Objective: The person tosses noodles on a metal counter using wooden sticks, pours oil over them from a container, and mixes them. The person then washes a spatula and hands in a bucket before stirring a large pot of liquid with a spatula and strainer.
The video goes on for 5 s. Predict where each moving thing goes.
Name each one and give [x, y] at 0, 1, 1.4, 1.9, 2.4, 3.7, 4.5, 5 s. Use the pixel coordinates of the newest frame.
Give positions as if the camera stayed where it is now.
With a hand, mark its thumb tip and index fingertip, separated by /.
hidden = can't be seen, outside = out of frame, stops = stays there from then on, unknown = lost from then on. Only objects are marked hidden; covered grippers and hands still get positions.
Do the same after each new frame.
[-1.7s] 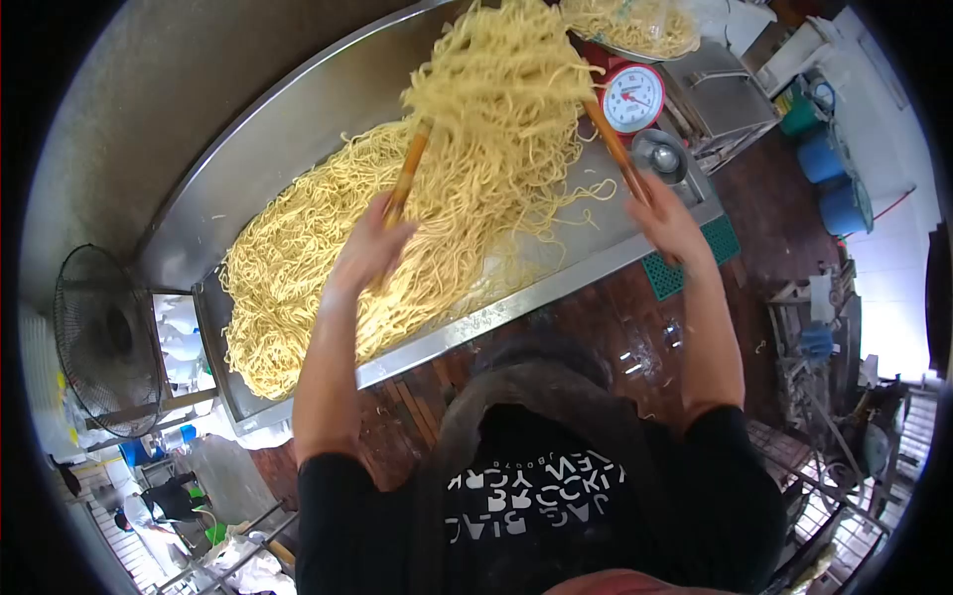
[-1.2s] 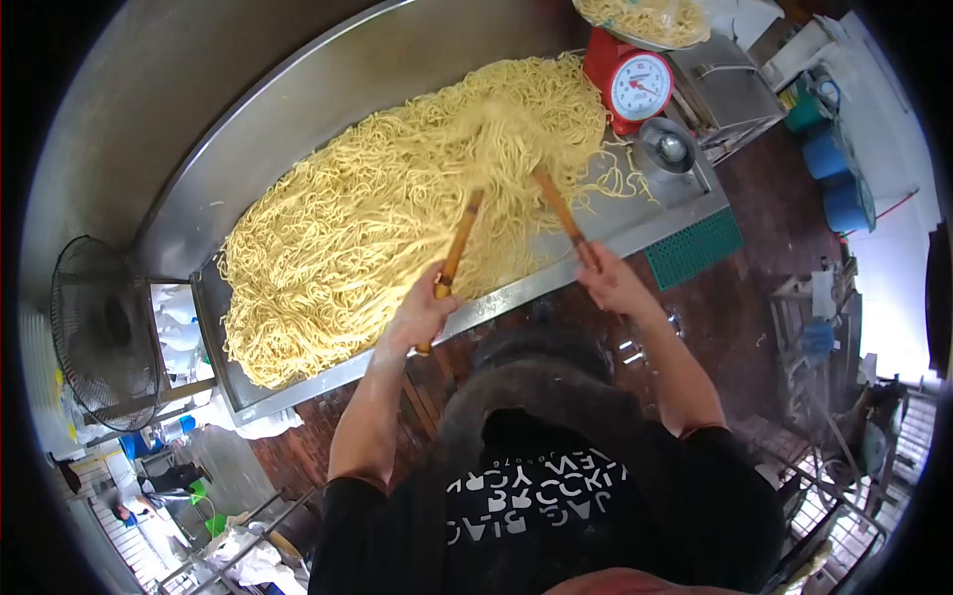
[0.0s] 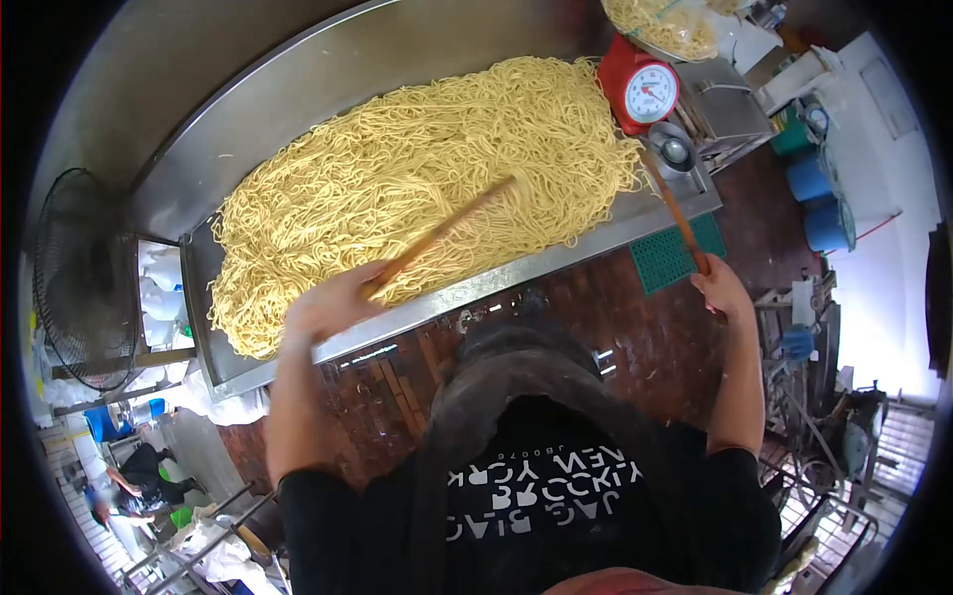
light wooden stick: [424, 242] [380, 202] [403, 192] [280, 240] [327, 228] [301, 203] [319, 264] [265, 259]
dark wooden stick: [679, 222] [482, 133] [520, 134] [498, 129] [382, 212] [366, 148] [388, 205] [365, 165]
pile of yellow noodles: [420, 193] [408, 189] [398, 170] [353, 184] [342, 199] [318, 195] [330, 198] [298, 207]
left hand: [382, 309]/[387, 259] [396, 226]/[377, 207] [413, 220]/[398, 194] [267, 305]/[265, 280] [336, 250]/[327, 227] [314, 237]/[305, 212] [332, 277]/[325, 251] [273, 276]/[270, 250]
right hand: [695, 279]/[699, 272] [499, 155]/[502, 147] [531, 163]/[535, 150] [555, 151]/[547, 138] [390, 231]/[392, 217] [375, 191]/[382, 177] [391, 227]/[400, 215] [373, 203]/[384, 187]

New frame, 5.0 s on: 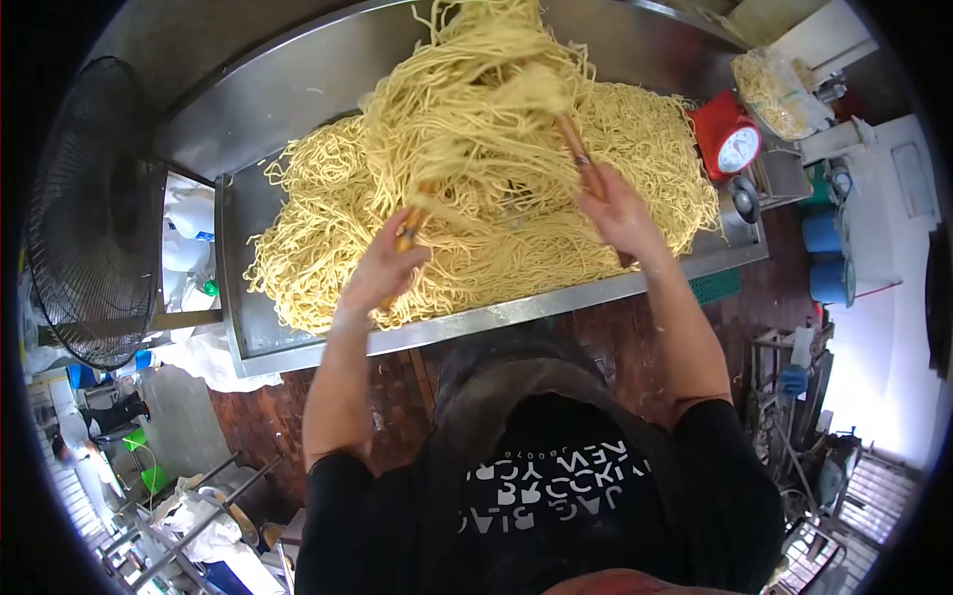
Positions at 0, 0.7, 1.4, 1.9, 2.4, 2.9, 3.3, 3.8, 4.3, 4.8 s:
light wooden stick: [410, 228] [465, 283] [415, 387] [491, 290] [442, 257] [513, 315] [526, 285] [553, 301] [478, 332] [367, 263]
dark wooden stick: [585, 165] [573, 238] [685, 262] [599, 258] [629, 204] [602, 290] [605, 284] [667, 285] [698, 256] [699, 263]
pile of yellow noodles: [479, 178] [507, 191] [525, 203] [537, 206] [537, 200] [535, 212] [536, 215] [561, 209] [505, 217] [416, 229]
left hand: [426, 253]/[411, 218] [488, 312]/[472, 289] [409, 465]/[398, 434] [514, 327]/[493, 301] [467, 292]/[443, 261] [524, 364]/[507, 335] [545, 309]/[529, 295] [556, 340]/[546, 304] [443, 378]/[451, 328] [358, 295]/[363, 270]
right hand: [591, 208]/[597, 193] [578, 267]/[581, 251] [743, 317]/[740, 301] [605, 295]/[606, 282] [629, 233]/[633, 213] [612, 333]/[614, 324] [608, 321]/[609, 312] [673, 328]/[671, 323] [691, 267]/[692, 277] [743, 365]/[755, 344]

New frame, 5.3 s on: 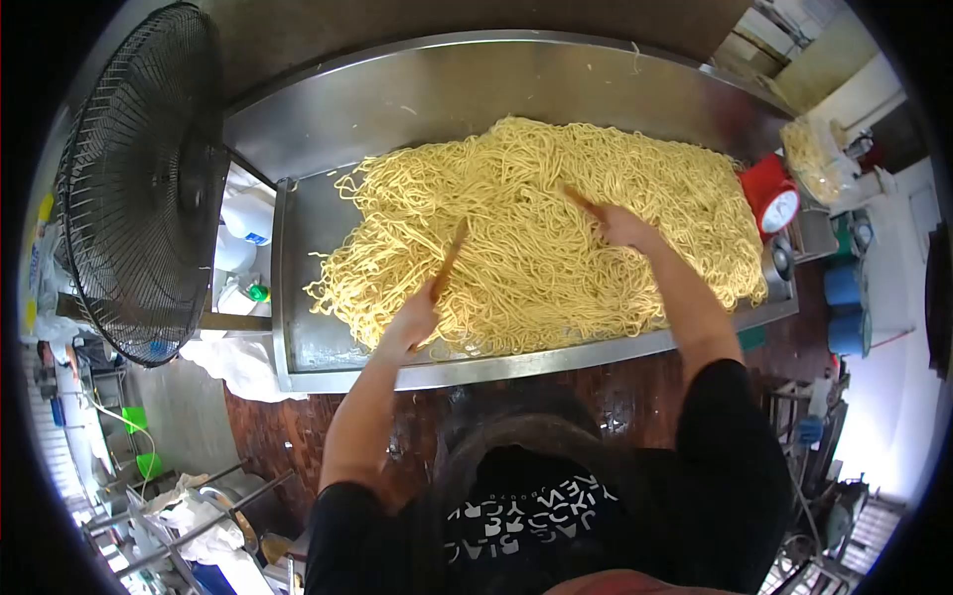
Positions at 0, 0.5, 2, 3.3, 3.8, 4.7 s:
light wooden stick: [444, 274] [455, 262] [340, 375] [338, 390] [387, 336] [383, 365]
dark wooden stick: [591, 208] [531, 237] [580, 239] [554, 297] [447, 313] [469, 344]
pile of yellow noodles: [536, 238] [530, 233] [457, 240] [482, 242] [483, 257] [489, 256]
left hand: [431, 307]/[434, 276] [474, 289]/[459, 257] [335, 440]/[333, 408] [334, 452]/[329, 426] [402, 353]/[393, 330] [392, 394]/[385, 369]
right hand: [599, 230]/[593, 213] [526, 258]/[532, 249] [630, 299]/[631, 282] [617, 351]/[610, 332] [449, 339]/[452, 328] [467, 358]/[464, 334]

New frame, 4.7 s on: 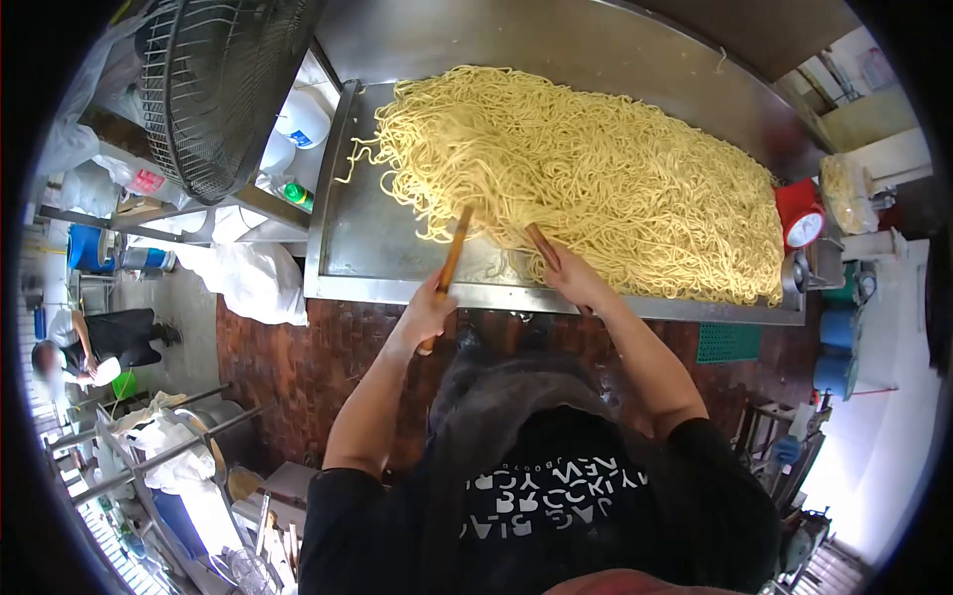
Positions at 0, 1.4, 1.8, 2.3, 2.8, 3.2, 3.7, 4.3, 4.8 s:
light wooden stick: [450, 268] [447, 239] [546, 263] [605, 228] [516, 314] [575, 265] [597, 231] [568, 297] [644, 279]
dark wooden stick: [551, 259] [566, 261] [676, 240] [640, 225] [734, 282] [662, 248] [684, 220] [685, 291] [689, 290]
pile of yellow noodles: [573, 186] [590, 192] [612, 189] [637, 194] [637, 193] [633, 198] [649, 202] [627, 197] [625, 205]
left hand: [455, 300]/[449, 274] [400, 320]/[400, 282] [540, 307]/[531, 279] [620, 247]/[597, 229] [498, 412]/[486, 375] [588, 298]/[573, 270] [619, 269]/[606, 237] [569, 330]/[561, 309] [646, 308]/[636, 285]
right hand: [548, 272]/[546, 248] [589, 288]/[585, 272] [694, 290]/[693, 269] [646, 252]/[644, 242] [779, 340]/[777, 329] [664, 271]/[664, 260] [672, 238]/[666, 218] [687, 333]/[687, 319] [675, 325]/[677, 321]

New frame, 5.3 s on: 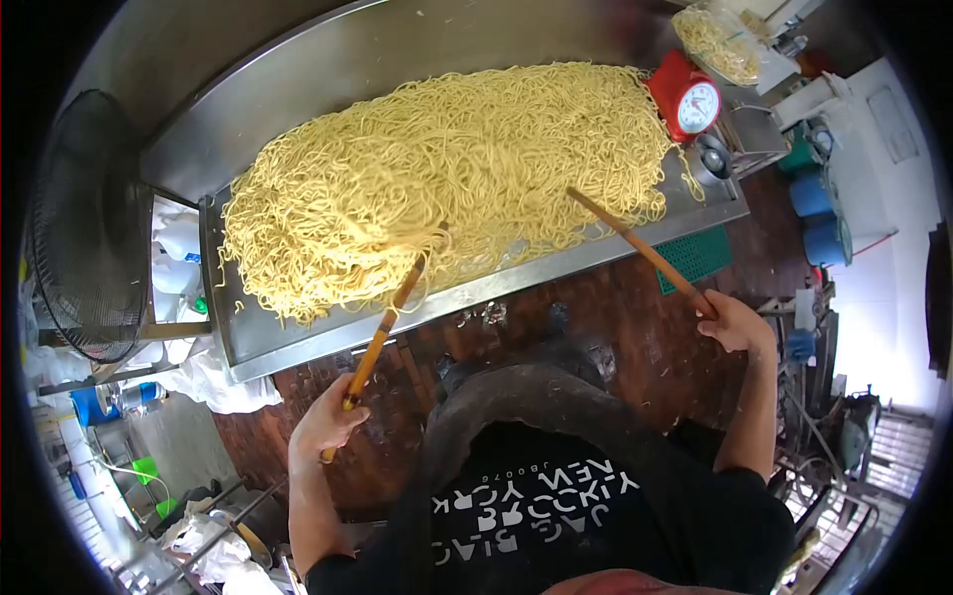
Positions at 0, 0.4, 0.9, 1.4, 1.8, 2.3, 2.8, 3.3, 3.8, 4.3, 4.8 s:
light wooden stick: [377, 341] [521, 227] [527, 243] [623, 228] [550, 210] [538, 218] hidden hidden hidden hidden hidden
dark wooden stick: [651, 256] [595, 181] [635, 147] [671, 189] [725, 191] [612, 192] [528, 245] hidden hidden hidden hidden
pile of yellow noodles: [444, 181] [532, 152] [579, 135] [553, 149] [610, 136] [510, 165] [529, 181] stops
left hand: [370, 406]/[366, 379] [557, 238]/[539, 221] [571, 262]/[549, 233] [649, 218]/[645, 207] [564, 257]/[551, 214] [554, 240]/[542, 225] [458, 440]/[419, 434] [456, 568]/[443, 574] [438, 582]/[448, 586] [328, 592]/[343, 593] [336, 584]/outside
right hand: [699, 324]/[694, 311] [636, 199]/[634, 192] [700, 162]/[695, 146] [703, 203]/[702, 201] [788, 226]/[785, 212] [653, 218]/[651, 206] [552, 297]/[535, 273] [391, 542]/[376, 538] [337, 589]/[333, 589] [314, 586]/[309, 592] [305, 594]/[304, 593]

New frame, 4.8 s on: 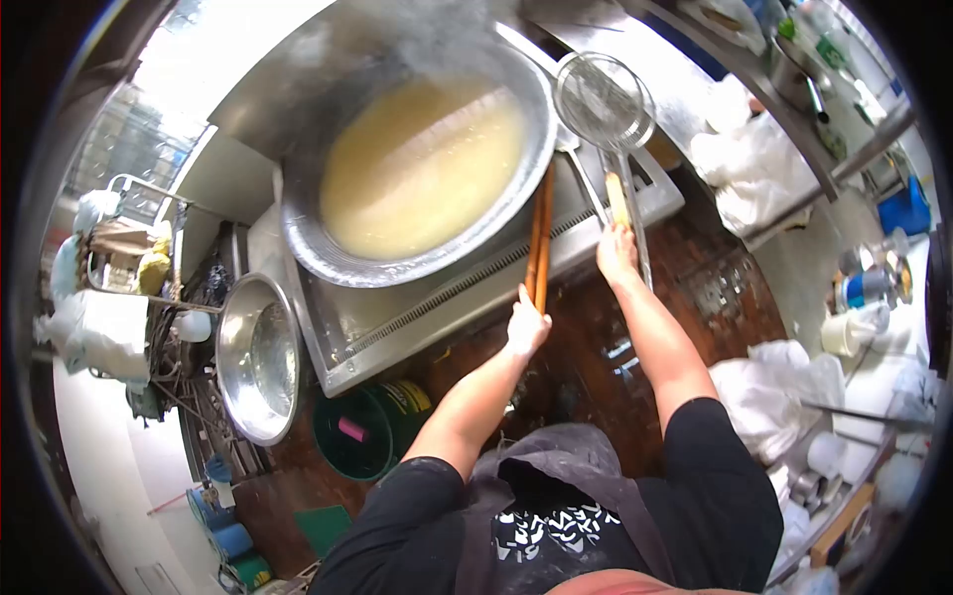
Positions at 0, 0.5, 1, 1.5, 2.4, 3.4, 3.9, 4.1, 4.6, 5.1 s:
pair of long wooden chopsticks: [539, 242] [524, 247] [543, 234] [602, 220] [593, 219] [593, 219] hidden hidden hidden hidden
long metal spatula: [587, 184] [576, 223] [640, 262] [659, 254] [337, 358] [307, 486] [340, 462] [345, 457] [344, 459] [341, 445]
left hand: [547, 317]/[516, 285] [507, 328]/[484, 299] [522, 320]/[510, 293] [622, 282]/[615, 257] [384, 378]/[388, 371] [342, 472]/[338, 474] [363, 445]/[362, 448] [371, 443]/[370, 445] [369, 450]/[369, 454] [356, 446]/[363, 449]
right hand: [610, 237]/[613, 230] [567, 278]/[569, 274] [641, 340]/[656, 329] [667, 360]/[683, 342] [408, 406]/[391, 381] [351, 464]/[354, 457] [346, 382]/[353, 375] [343, 386]/[346, 383] [349, 419]/[344, 418] [349, 447]/[350, 444]

